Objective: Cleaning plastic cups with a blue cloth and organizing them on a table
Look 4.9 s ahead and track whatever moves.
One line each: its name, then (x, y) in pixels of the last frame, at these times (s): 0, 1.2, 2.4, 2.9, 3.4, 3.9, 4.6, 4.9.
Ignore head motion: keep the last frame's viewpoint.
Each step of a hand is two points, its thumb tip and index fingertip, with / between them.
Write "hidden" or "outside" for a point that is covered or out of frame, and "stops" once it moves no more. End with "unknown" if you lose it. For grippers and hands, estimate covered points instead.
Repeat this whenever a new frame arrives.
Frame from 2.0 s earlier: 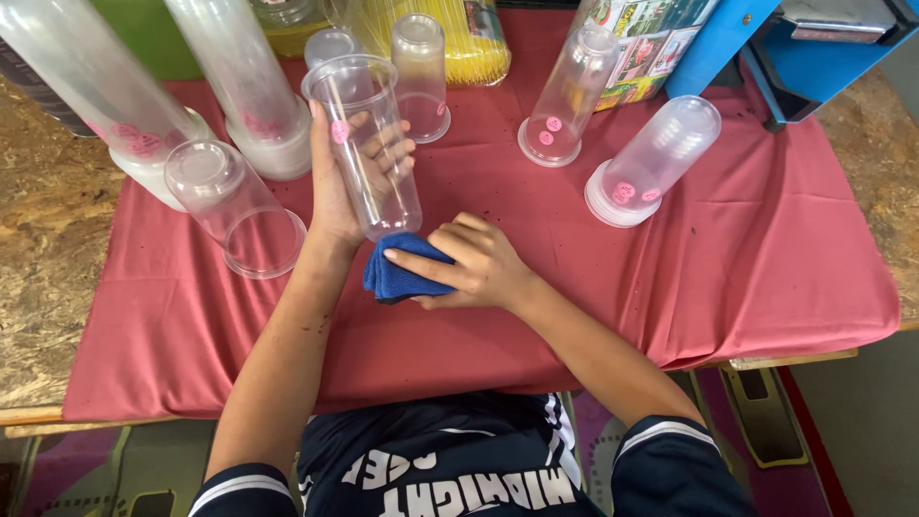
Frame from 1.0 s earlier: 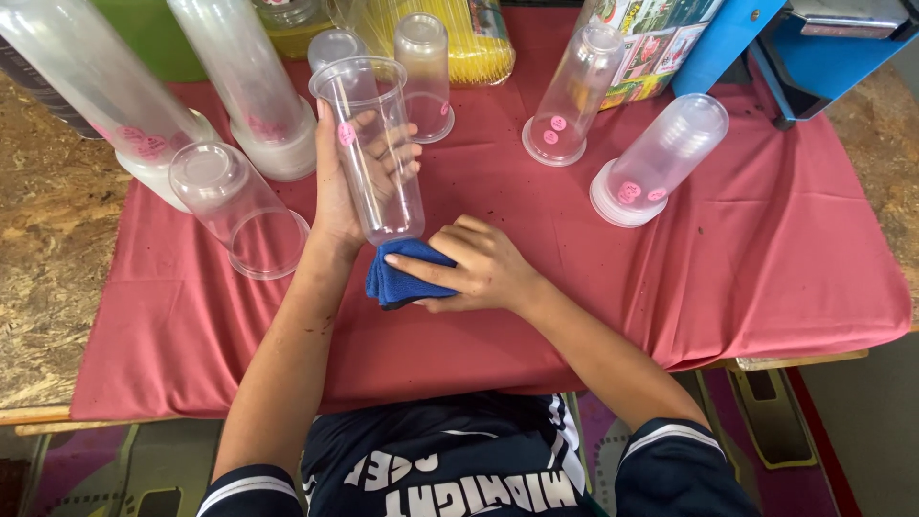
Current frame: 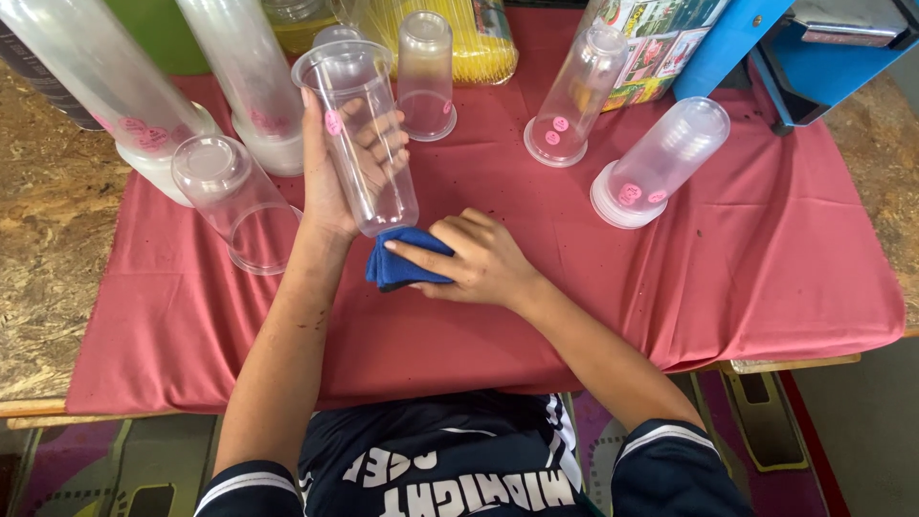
clear plastic cup with pink sticker: (363, 139) (388, 152) (450, 117) (424, 137) (508, 113) (496, 135) (507, 100) (450, 102)
blue cloth: (408, 258) (462, 226) (480, 231) stops
left hand: (303, 97)/(362, 106) (328, 113)/(361, 96) (473, 197)/(458, 127) (471, 193)/(450, 130) (468, 191)/(449, 112) (473, 199)/(463, 125) (480, 210)/(465, 130) (485, 211)/(477, 145)
right hand: (412, 284)/(391, 244) (470, 210)/(454, 182) (462, 183)/(498, 119) (463, 190)/(475, 134) (499, 161)/(563, 110) (525, 153)/(533, 116) (498, 162)/(564, 112) (480, 172)/(507, 120)

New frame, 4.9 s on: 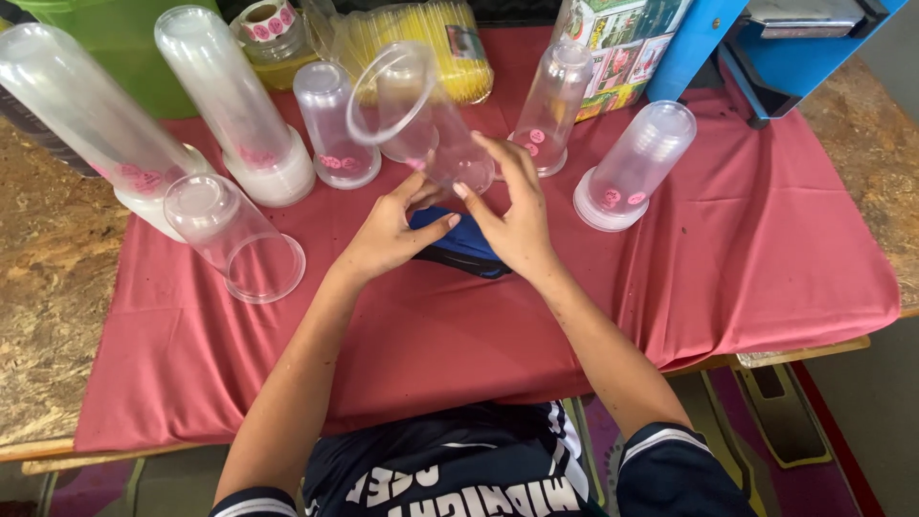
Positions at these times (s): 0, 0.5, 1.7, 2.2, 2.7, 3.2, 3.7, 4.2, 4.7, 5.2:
clear plastic cup with pink sticker: (422, 122) (412, 138) (481, 160) (490, 113) (485, 129) (468, 117) (445, 110) (457, 124) (461, 127) (446, 94)
left hand: (464, 222)/(453, 160) (461, 223)/(456, 188) (447, 208)/(419, 129) (450, 202)/(433, 153) (445, 198)/(423, 163) (450, 204)/(436, 185) (438, 189)/(442, 196) (415, 176)/(438, 215) (414, 174)/(437, 214) (419, 178)/(431, 169)
right hand: (457, 186)/(476, 134) (454, 190)/(466, 140) (453, 197)/(482, 149) (487, 164)/(490, 155) (491, 157)/(482, 177) (483, 168)/(487, 158) (467, 185)/(486, 134) (456, 196)/(483, 132) (456, 196)/(482, 133) (448, 204)/(482, 133)

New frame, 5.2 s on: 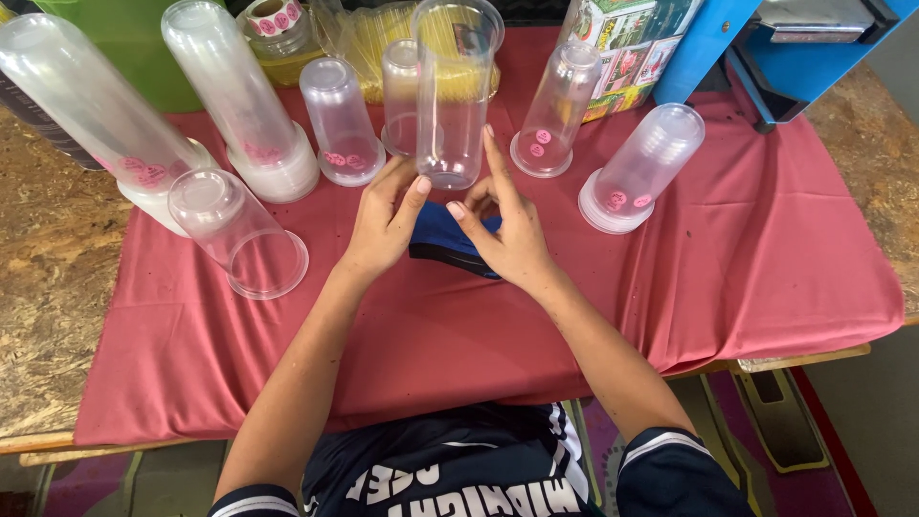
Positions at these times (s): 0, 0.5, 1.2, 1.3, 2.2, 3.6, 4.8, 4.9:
clear plastic cup with pink sticker: (454, 93) (487, 104) (491, 105) (485, 97) (460, 100) (587, 29) (562, 104) (564, 104)
left hand: (425, 178)/(437, 169) (446, 186)/(426, 121) (450, 195)/(431, 132) (451, 198)/(427, 134) (453, 202)/(440, 148) (463, 220)/(466, 195) stops
right hand: (454, 205)/(489, 134) (464, 197)/(452, 166) (464, 190)/(453, 167) (468, 186)/(465, 159) (527, 149)/(571, 101) outside (566, 53)/(585, 14) (570, 54)/(582, 17)

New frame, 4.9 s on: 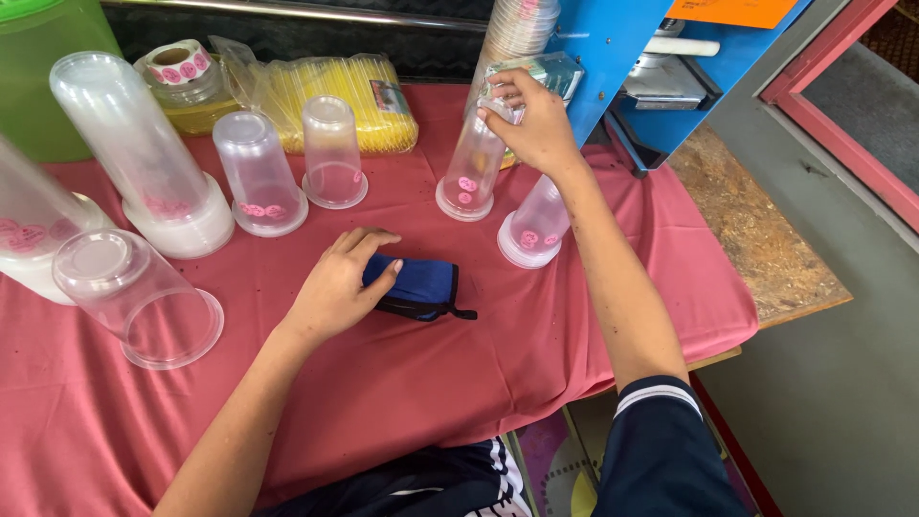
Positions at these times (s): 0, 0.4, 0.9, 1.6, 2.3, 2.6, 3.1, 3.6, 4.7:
clear plastic cup with pink sticker: (138, 299) (138, 299) (138, 299) (138, 295) (137, 291) (179, 273) (215, 268) (398, 203) (322, 206)
blue cloth: (412, 286) (412, 286) (412, 286) (412, 286) (412, 286) (412, 286) (412, 286) (412, 286) (394, 198)
left hand: (397, 266)/(398, 242) (397, 267)/(399, 241) (358, 234)/(350, 214) (140, 332)/(123, 278) (25, 245)/outside (216, 297)/(114, 207) (247, 277)/(121, 221) (363, 232)/(362, 179) (304, 206)/(312, 194)
right hand: (481, 114)/(489, 83) (488, 122)/(476, 98) (363, 226)/(349, 203) (343, 232)/(331, 218) (121, 310)/(110, 205) (156, 269)/(162, 182) (247, 317)/(226, 232) (410, 220)/(430, 120) (391, 224)/(410, 170)

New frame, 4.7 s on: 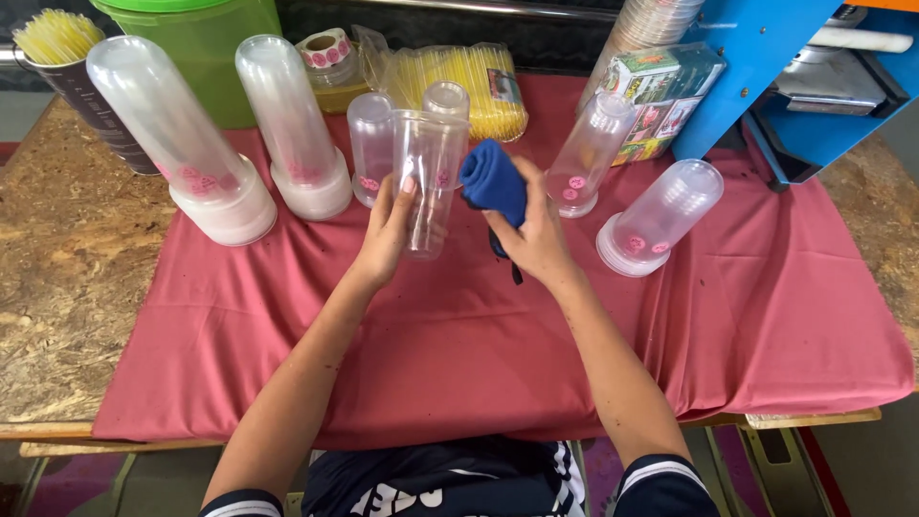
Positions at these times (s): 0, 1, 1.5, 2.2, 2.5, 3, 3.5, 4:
clear plastic cup with pink sticker: (425, 184) (441, 186) (462, 220) (433, 201) (429, 192) (443, 228) (436, 222) (421, 211)
blue cloth: (494, 182) (425, 266) (498, 188) (457, 231) (438, 253) (473, 220) (452, 232) (404, 294)
left hand: (410, 182)/(418, 172) (423, 185)/(443, 185) (445, 204)/(453, 206) (406, 178)/(442, 188) (402, 183)/(435, 185) (443, 207)/(453, 208) (413, 182)/(452, 200) (393, 174)/(446, 200)
right hand: (486, 208)/(513, 156) (423, 300)/(413, 242) (487, 217)/(507, 161) (447, 254)/(456, 211) (430, 280)/(435, 233) (459, 255)/(472, 197) (441, 261)/(454, 209) (401, 320)/(395, 269)

